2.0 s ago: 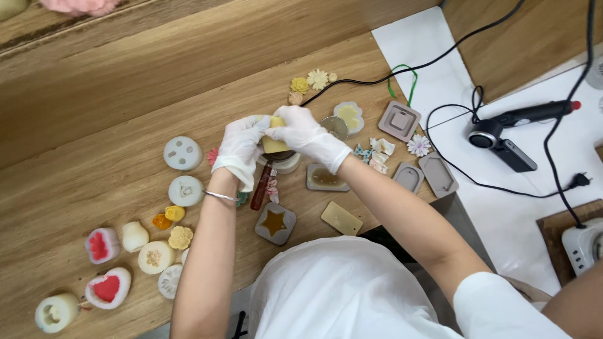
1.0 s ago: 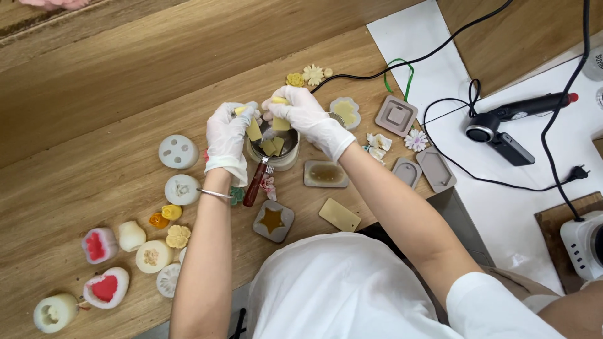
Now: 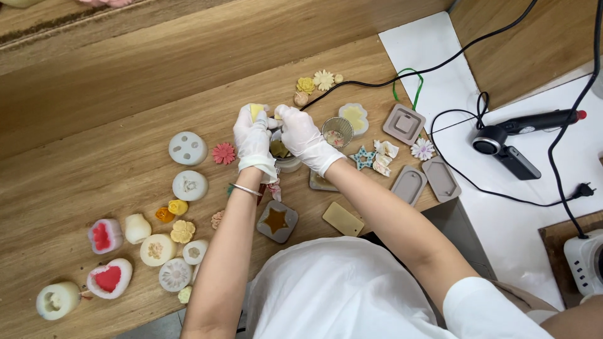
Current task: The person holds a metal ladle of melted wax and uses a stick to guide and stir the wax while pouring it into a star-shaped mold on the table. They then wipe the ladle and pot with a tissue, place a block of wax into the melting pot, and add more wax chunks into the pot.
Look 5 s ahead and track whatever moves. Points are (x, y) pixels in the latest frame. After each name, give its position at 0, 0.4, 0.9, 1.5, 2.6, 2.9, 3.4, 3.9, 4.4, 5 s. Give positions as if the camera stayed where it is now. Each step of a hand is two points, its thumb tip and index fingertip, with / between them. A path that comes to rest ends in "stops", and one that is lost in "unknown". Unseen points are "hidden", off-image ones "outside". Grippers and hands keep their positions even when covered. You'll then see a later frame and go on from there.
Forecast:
yellow wax pieces: (266, 115) (275, 121) (292, 144) stops
left hand: (262, 111)/(267, 107) (276, 121)/(280, 115) (280, 115)/(280, 110) (277, 164)/(274, 151) (280, 263)/(258, 244) (316, 264)/(293, 253) (325, 237)/(308, 232) (294, 135)/(287, 134) (257, 211)/(253, 192) (256, 226)/(255, 216)
right hand: (284, 122)/(279, 113) (286, 132)/(276, 117) (299, 108)/(295, 95) (401, 198)/(401, 189) (440, 213)/(435, 214) (422, 225)/(418, 226) (411, 272)/(408, 272) (399, 295)/(396, 295) (400, 220)/(409, 219) (397, 216)/(404, 219)

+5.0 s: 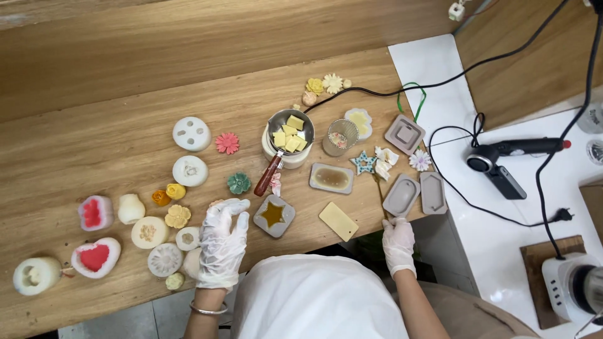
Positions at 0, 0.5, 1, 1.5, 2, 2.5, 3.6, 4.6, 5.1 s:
small gold spoon: (381, 196) (403, 171) (300, 140) (299, 134) (304, 127) (304, 134) (298, 141) (303, 129) (298, 146)
left hand: (244, 216)/(244, 206) (233, 219)/(230, 209) (212, 238)/(210, 229) (227, 230)/(225, 222) (225, 230)/(223, 222) (226, 229)/(224, 223) (226, 230)/(224, 223) (228, 236)/(226, 230) (229, 236)/(226, 231)
right hand: (384, 221)/(391, 224) (419, 166)/(417, 163) (308, 123)/(304, 127) (306, 122)/(303, 127) (307, 123)/(306, 116) (313, 134)/(310, 135) (304, 143)/(306, 139) (311, 134)/(309, 127) (310, 149)/(311, 145)

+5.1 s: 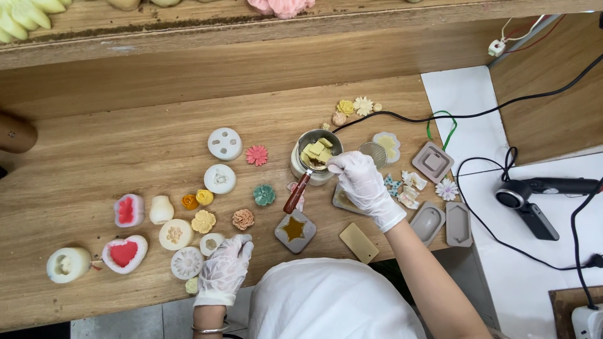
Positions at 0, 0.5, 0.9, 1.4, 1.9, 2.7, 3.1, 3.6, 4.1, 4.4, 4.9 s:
small gold spoon: (324, 164) (332, 158) (321, 172) (330, 166) (335, 159) (328, 157) (333, 155) (332, 145) (331, 154) stops
left hand: (249, 245)/(246, 240) (247, 246)/(245, 241) (255, 248)/(252, 247) (250, 250)/(246, 248) (252, 250)/(248, 247) (250, 249)/(247, 245) (250, 249)/(246, 243) (257, 227)/(221, 197) (273, 232)/(216, 186) (285, 226)/(229, 181) (317, 235)/(280, 184)
right hand: (334, 168)/(335, 164) (341, 158)/(340, 154) (334, 179)/(329, 172) (344, 159)/(342, 161) (341, 162)/(338, 158) (338, 165)/(336, 160) (345, 153)/(343, 155) (340, 155)/(340, 152) (342, 161)/(347, 155) (345, 171)/(350, 160) (352, 168)/(355, 151)

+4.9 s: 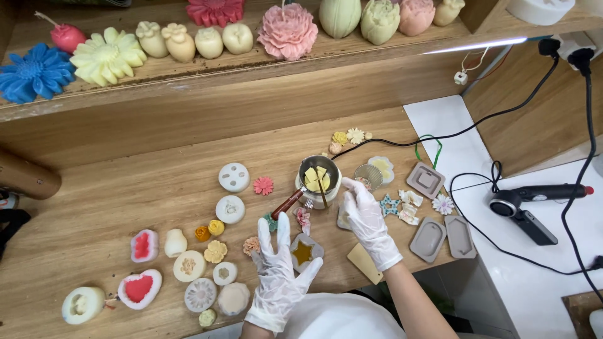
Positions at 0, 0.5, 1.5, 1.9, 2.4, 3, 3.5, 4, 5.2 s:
metal ladle with wooden handle: (313, 183) (313, 183) (314, 200) stops
small gold spoon: (320, 186) (320, 195) (312, 197) (326, 187) (325, 199) (333, 194) (322, 194) (318, 188) (331, 193)
left hand: (319, 263)/(280, 217) (278, 230)/(251, 202) (303, 224)/(308, 242) (303, 225)/(306, 242) (304, 222)/(307, 240) (304, 224)/(307, 240) (305, 225)/(306, 242) (305, 224)/(305, 243) (307, 224)/(306, 248)
right hand: (346, 197)/(346, 182) (315, 216)/(323, 193) (322, 213)/(319, 202) (333, 204)/(330, 190) (337, 216)/(333, 206) (348, 217)/(341, 201) (334, 209)/(333, 199) (332, 205)/(325, 195) (346, 200)/(342, 194)

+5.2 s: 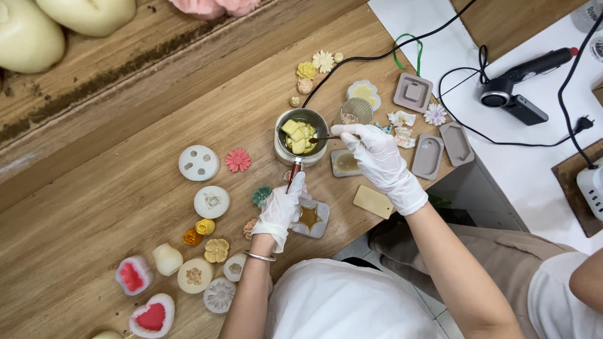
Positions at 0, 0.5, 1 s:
right hand: (342, 138)/(334, 132) (334, 152)/(325, 139) (340, 149)/(335, 142)

